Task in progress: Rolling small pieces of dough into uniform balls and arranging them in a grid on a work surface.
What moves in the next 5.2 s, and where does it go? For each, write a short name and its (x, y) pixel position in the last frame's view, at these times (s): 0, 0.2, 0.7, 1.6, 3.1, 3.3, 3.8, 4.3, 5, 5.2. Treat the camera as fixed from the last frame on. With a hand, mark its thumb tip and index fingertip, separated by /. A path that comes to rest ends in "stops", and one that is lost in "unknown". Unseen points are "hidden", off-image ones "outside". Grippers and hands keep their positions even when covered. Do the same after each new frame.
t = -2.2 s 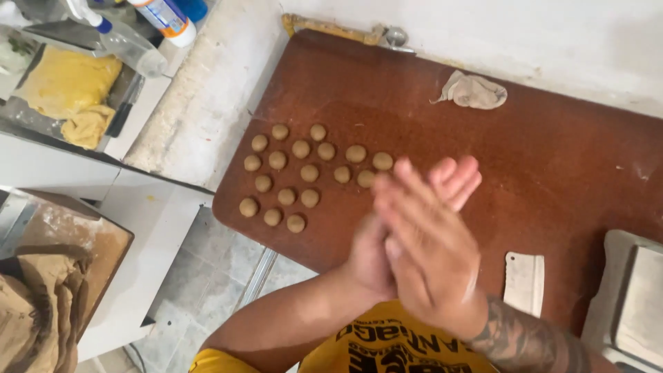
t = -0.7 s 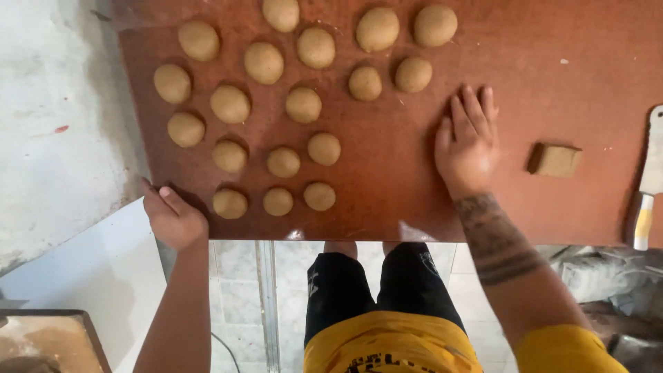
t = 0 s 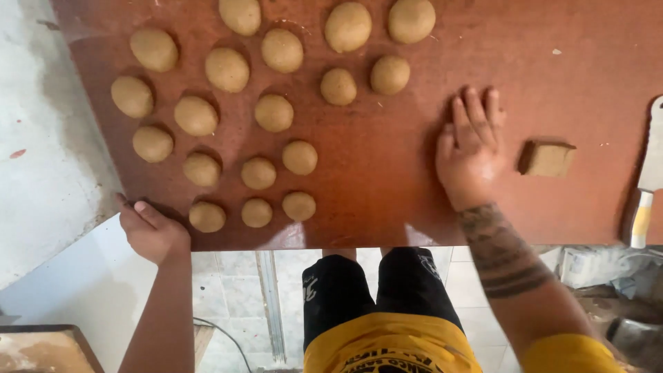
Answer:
smaller brown dough piece: (547, 159) (547, 159) (547, 159) (547, 159) hidden (432, 207) hidden hidden hidden hidden
left hand: (136, 205)/(114, 194) (135, 206)/(114, 194) (136, 206)/(115, 194) (136, 205)/(115, 193) (548, 161)/(547, 169) (431, 204)/(437, 190) (444, 160)/(425, 141) (479, 154)/(456, 141) (459, 147)/(437, 141) (474, 197)/(455, 181)
right hand: (451, 139)/(449, 113) (419, 188)/(414, 168) (435, 134)/(432, 113) (442, 143)/(443, 119) (552, 202)/(557, 190) (546, 192)/(544, 181) (527, 144)/(544, 119) (511, 137)/(518, 110) (517, 141)/(524, 116) (499, 182)/(499, 162)

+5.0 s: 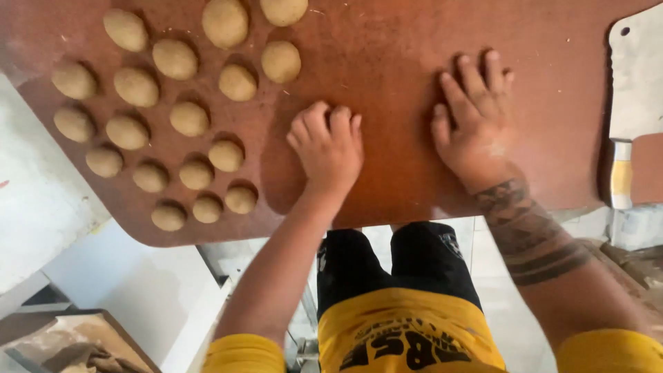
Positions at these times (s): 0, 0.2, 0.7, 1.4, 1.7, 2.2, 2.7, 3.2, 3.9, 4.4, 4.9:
left hand: (365, 133)/(349, 128) (389, 182)/(376, 166) (372, 147)/(361, 115) (370, 166)/(370, 140) (384, 161)/(383, 138) (380, 118)/(367, 87) (386, 116)/(382, 90) (386, 147)/(386, 122) (389, 155)/(393, 129) (379, 152)/(375, 129) (383, 122)/(379, 94)
right hand: (444, 114)/(441, 86) (427, 161)/(420, 141) (445, 137)/(446, 111) (444, 160)/(443, 139) (421, 160)/(421, 136) (439, 112)/(444, 83) (429, 108)/(432, 77) (433, 156)/(430, 132) (417, 147)/(416, 120) (465, 150)/(460, 125) (432, 113)/(430, 81)

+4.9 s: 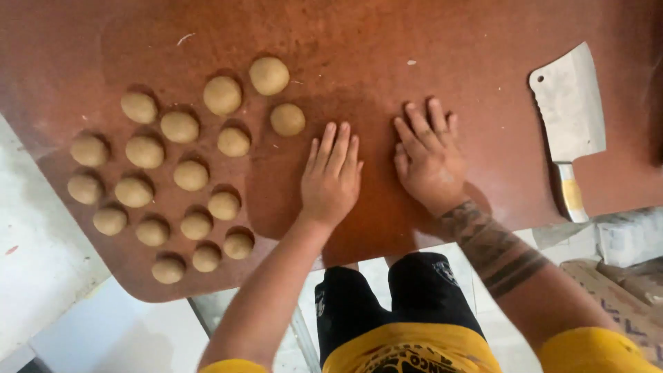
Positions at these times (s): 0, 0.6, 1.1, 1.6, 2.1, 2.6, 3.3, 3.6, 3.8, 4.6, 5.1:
larger brown dough ball: hidden hidden hidden hidden hidden hidden hidden hidden hidden (410, 170) (449, 172)
left hand: (360, 167)/(354, 145) (367, 198)/(365, 180) (362, 197)/(355, 176) (358, 198)/(355, 180) (357, 193)/(355, 176) stops
right hand: (402, 156)/(395, 130) (419, 197)/(410, 172) (413, 161)/(411, 137) (390, 182)/(379, 161) (399, 151)/(398, 127) (383, 171)/(380, 143) (383, 178)/(373, 153) (380, 170)/(376, 146) (390, 165)/(386, 142) (425, 161)/(432, 134) (479, 161)/(424, 148)

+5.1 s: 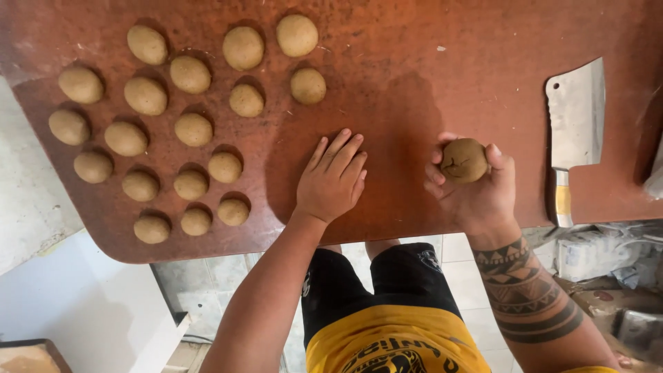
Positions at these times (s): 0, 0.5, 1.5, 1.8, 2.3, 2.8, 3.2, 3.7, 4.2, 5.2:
larger brown dough ball: (464, 161) (427, 174) (360, 201) (358, 203) (365, 200) (366, 202) (365, 201) (362, 204) (365, 203) (402, 188)
left hand: (364, 170)/(364, 152) (362, 185)/(355, 153) (344, 217)/(343, 204) (345, 208)/(345, 207) (349, 203)/(355, 203) (355, 206)/(358, 206) (354, 215)/(353, 206) (349, 207)/(347, 211) (361, 217)/(344, 198) (365, 218)/(358, 195)
right hand: (497, 153)/(442, 135) (458, 154)/(409, 160) (387, 179)/(348, 194) (383, 182)/(347, 196) (397, 190)/(352, 183) (394, 178)/(349, 194) (395, 175)/(349, 197) (392, 182)/(339, 197) (401, 198)/(356, 173) (431, 179)/(380, 163)

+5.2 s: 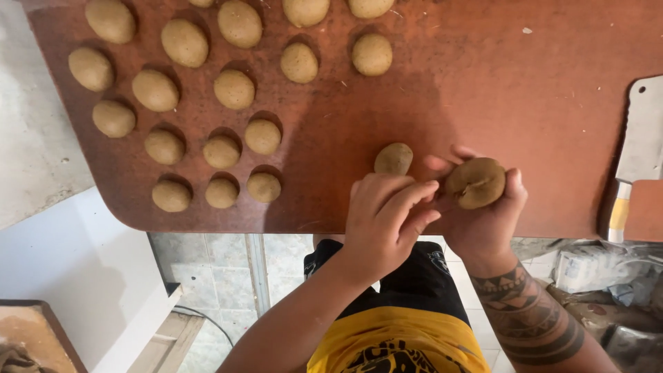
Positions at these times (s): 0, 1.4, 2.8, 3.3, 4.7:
larger brown dough ball: (476, 183) (466, 187) (485, 156) (495, 142) hidden
left hand: (444, 213)/(441, 187) (464, 207)/(451, 179) (366, 182)/(364, 169) (365, 180)/(360, 170) (366, 179)/(357, 172)
right hand: (515, 177)/(451, 153) (501, 171)/(434, 171) (471, 166)/(528, 121) (474, 133)/(494, 128) (444, 139)/(457, 133)

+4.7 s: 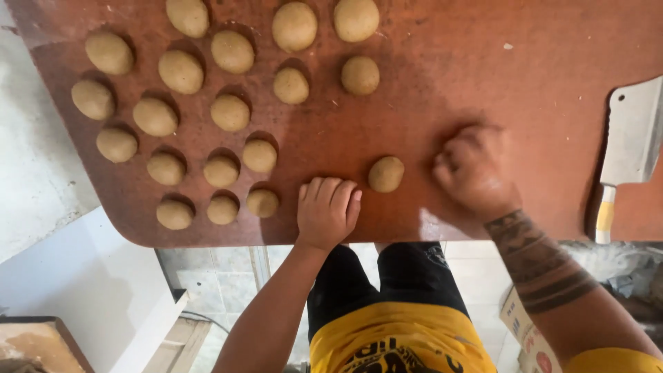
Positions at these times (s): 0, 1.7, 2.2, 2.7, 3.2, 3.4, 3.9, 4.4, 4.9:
larger brown dough ball: hidden hidden hidden (480, 144) (477, 145) (465, 141) (453, 140) (320, 132) (320, 132)
smaller brown dough piece: (386, 174) (386, 174) (386, 174) (386, 174) (386, 174) (386, 174) (386, 174) (386, 174) (445, 155)
left hand: (361, 192)/(353, 185) (362, 192)/(355, 188) (362, 192)/(355, 188) (362, 191)/(356, 187) (358, 190)/(357, 189) (362, 191)/(358, 187) (361, 193)/(356, 188) (353, 200)/(352, 196) (355, 205)/(352, 200)
right hand: (437, 151)/(448, 145) (464, 155)/(452, 130) (455, 165)/(457, 140) (529, 152)/(531, 106) (623, 155)/(557, 108) (570, 157)/(510, 109) (434, 154)/(465, 118) (377, 152)/(391, 130) (428, 145)/(439, 141)

